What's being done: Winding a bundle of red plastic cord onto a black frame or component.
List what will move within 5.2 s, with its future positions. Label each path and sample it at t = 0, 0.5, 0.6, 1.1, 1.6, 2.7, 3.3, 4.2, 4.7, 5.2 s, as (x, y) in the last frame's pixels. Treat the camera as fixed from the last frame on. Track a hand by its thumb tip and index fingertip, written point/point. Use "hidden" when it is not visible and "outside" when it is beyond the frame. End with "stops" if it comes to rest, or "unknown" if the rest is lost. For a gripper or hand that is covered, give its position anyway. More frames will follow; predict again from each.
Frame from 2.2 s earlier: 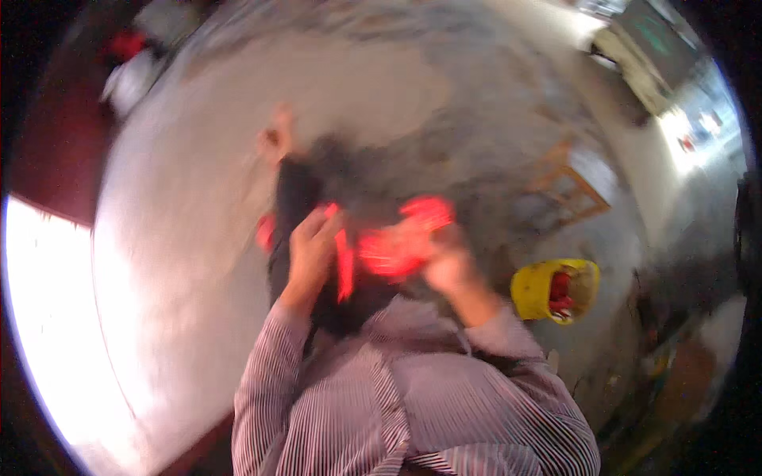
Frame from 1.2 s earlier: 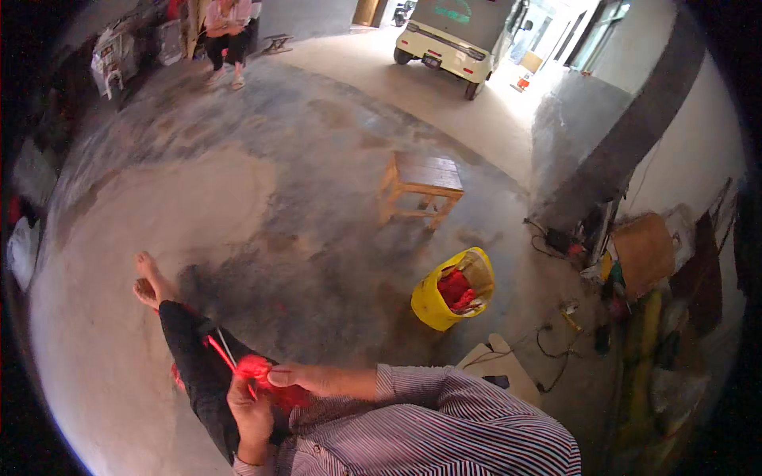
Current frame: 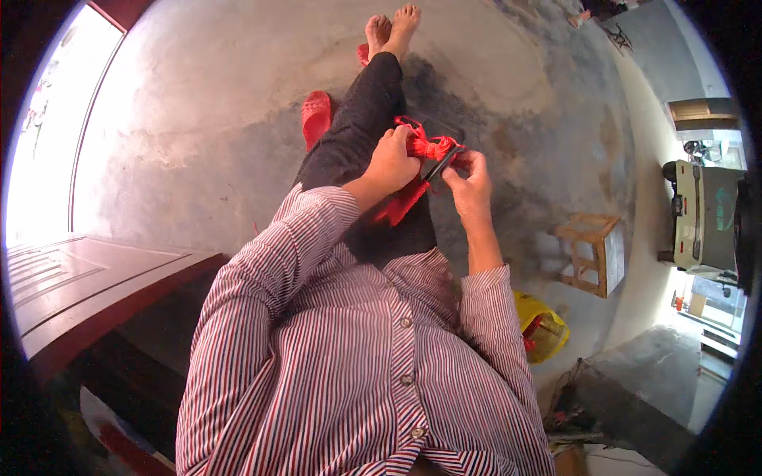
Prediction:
red plastic cord bundle: (426, 145) (445, 158) (468, 184) (470, 332) (515, 276) (501, 276) (462, 224) (430, 167) (443, 249) (546, 318)
left hand: (413, 160)/(411, 135) (421, 158)/(425, 136) (418, 163)/(414, 147) (420, 176)/(426, 176) (444, 173)/(440, 171) (426, 163)/(416, 149) (453, 243)/(461, 213) (412, 163)/(425, 142) (419, 183)/(424, 177) (427, 180)/(430, 155)
right hand: (445, 166)/(453, 156) (475, 183)/(469, 171) (500, 198)/(494, 175) (510, 324)/(479, 301) (525, 281)/(529, 271) (522, 270)/(508, 249) (482, 222)/(455, 205) (434, 185)/(446, 176) (487, 269)/(484, 234) (559, 345)/(578, 305)

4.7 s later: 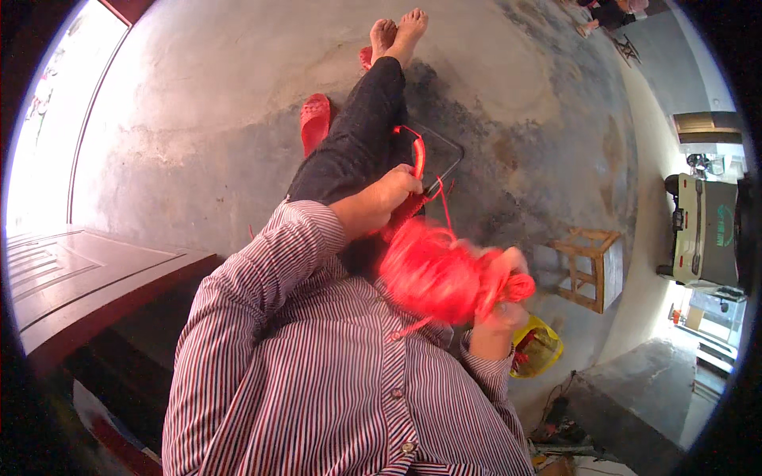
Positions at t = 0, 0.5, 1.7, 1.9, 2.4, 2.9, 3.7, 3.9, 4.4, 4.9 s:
red plastic cord bundle: (450, 276) (562, 362) (497, 274) (488, 321) (465, 250) (410, 121) (422, 372) (472, 442) (589, 433) (439, 189)
black frame partly wrapped in red cord: (424, 176) (426, 172) (425, 177) (424, 178) (423, 181) (426, 184) (423, 181) (425, 180) (428, 171) (416, 189)
left hand: (424, 194)/(429, 187) (434, 191)/(438, 163) (439, 173)/(433, 179) (426, 169)/(415, 149) (464, 276)/(475, 237) (420, 152)/(435, 143) (422, 188)/(416, 168) (428, 185)/(430, 184) (440, 205)/(452, 173) (448, 149)/(434, 152)
right hand: (500, 302)/(498, 260) (573, 392)/(597, 348) (522, 259)/(514, 238) (518, 313)/(497, 305) (483, 257)/(469, 231) (450, 182)/(456, 174) (428, 394)/(437, 361) (531, 438)/(503, 428) (634, 412)/(630, 399) (437, 184)/(448, 173)

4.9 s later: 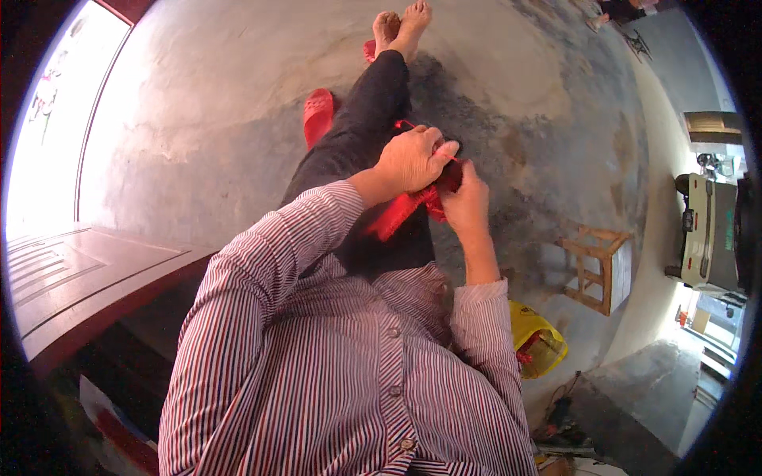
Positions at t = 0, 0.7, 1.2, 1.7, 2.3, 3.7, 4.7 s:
red plastic cord bundle: (442, 187) (515, 245) (512, 307) (446, 184) (469, 177) (437, 187) (497, 323)
black frame partly wrapped in red cord: (417, 188) (425, 184) (422, 180) (425, 175) (425, 182) (420, 186) (425, 181)
left hand: (450, 146)/(437, 149) (449, 160)/(444, 173) (428, 177)/(416, 154) (451, 194)/(459, 186) (419, 159)/(418, 128) (432, 149)/(424, 148) (439, 169)/(423, 153)
right hand: (439, 182)/(450, 171) (535, 241)/(525, 223) (526, 303)/(522, 290) (496, 233)/(473, 206) (479, 203)/(494, 193) (446, 183)/(447, 174) (539, 316)/(510, 299)

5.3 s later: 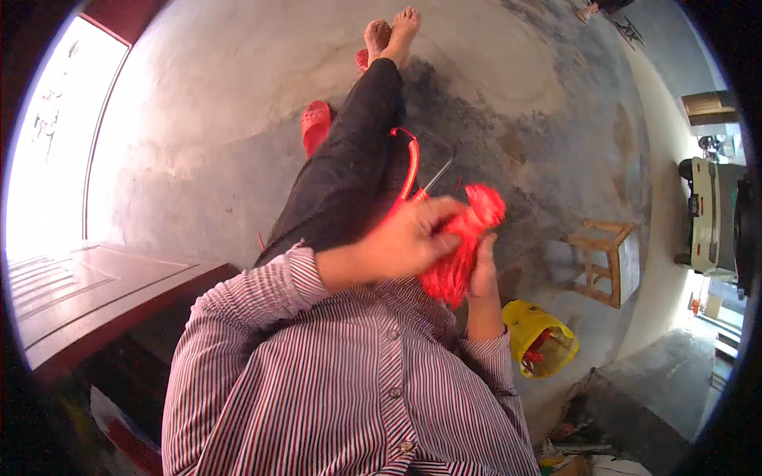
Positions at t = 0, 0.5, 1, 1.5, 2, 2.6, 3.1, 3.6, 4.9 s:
red plastic cord bundle: (461, 244) (404, 143) (456, 204) (504, 363) (446, 182) (471, 195) (549, 348) (477, 291) (572, 293)
left hand: (456, 242)/(468, 218) (428, 165)/(436, 153) (429, 177)/(422, 165) (426, 192)/(423, 170) (433, 144)/(428, 144) (436, 162)/(439, 172) (430, 160)/(415, 147) (445, 242)/(446, 204) (427, 191)/(429, 176)
right hand: (495, 237)/(456, 209) (435, 186)/(447, 170) (483, 225)/(496, 208) (543, 389)/(552, 342) (448, 192)/(452, 173) (458, 203)/(472, 178) (577, 329)/(562, 318) (503, 280)/(479, 268) (603, 279)/(594, 261)

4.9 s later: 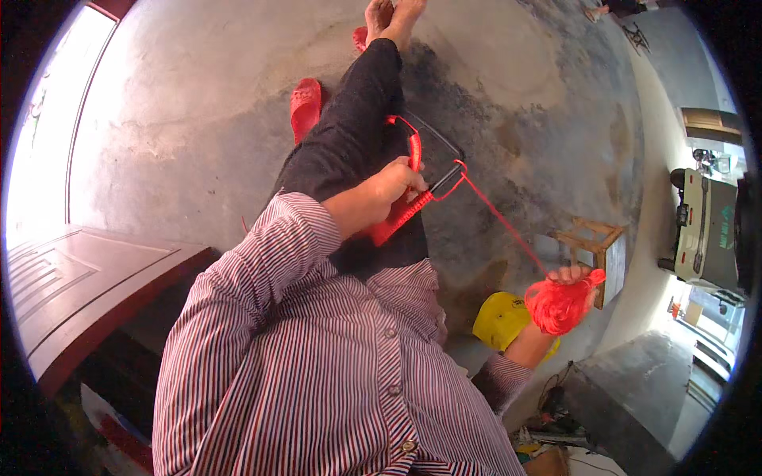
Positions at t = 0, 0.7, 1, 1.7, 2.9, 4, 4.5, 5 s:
red plastic cord bundle: (562, 300) (432, 278) (452, 282) (414, 177) (459, 313) (379, 138) (452, 343) (509, 381)
black frame partly wrapped in red cord: (421, 178) (402, 190) (399, 193) (398, 193) (401, 192) (399, 194) (402, 192) (408, 186)
left hand: (423, 185)/(425, 168) (406, 187)/(409, 177) (401, 194)/(402, 179) (409, 147)/(404, 146) (405, 178)/(395, 151) (397, 166)/(413, 147) (408, 188)/(391, 154) (412, 180)/(419, 143)
right hand: (594, 289)/(587, 271) (431, 266)/(427, 254) (469, 263)/(461, 254) (416, 183)/(426, 169) (468, 310)/(467, 288) (425, 186)/(435, 165) (529, 352)/(507, 321) (544, 416)/(557, 372)

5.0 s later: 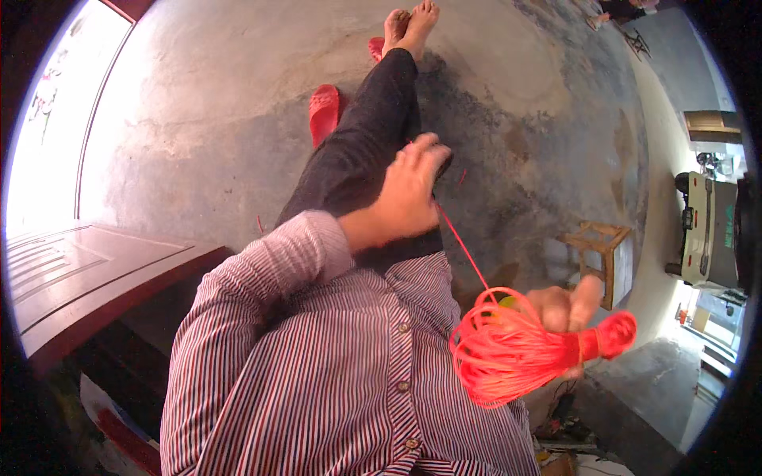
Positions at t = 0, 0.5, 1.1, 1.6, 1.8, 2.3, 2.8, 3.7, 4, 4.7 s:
red plastic cord bundle: (533, 349) (442, 193) (492, 232) (514, 266) (480, 228) (399, 136) (457, 245) (442, 194) (449, 189) (482, 323)
black frame partly wrapped in red cord: (425, 181) (416, 194) (415, 192) (418, 187) (418, 187) (414, 193) (424, 177) (412, 195) (413, 196) (414, 190)
left hand: (429, 176)/(435, 140) (438, 150)/(430, 152) (431, 178)/(427, 172) (437, 189)/(424, 147) (468, 265)/(475, 223) (416, 164)/(426, 150) (427, 213)/(428, 186) (432, 155)/(425, 158) (439, 157)/(438, 163) (432, 167)/(430, 177)
right hand: (571, 382)/(578, 336) (433, 185)/(440, 170) (528, 243)/(521, 221) (537, 263)/(529, 243) (497, 239)/(485, 207) (438, 179)/(447, 166) (502, 269)/(499, 249) (434, 189)/(440, 179) (446, 191)/(458, 174) (487, 307)/(484, 309)

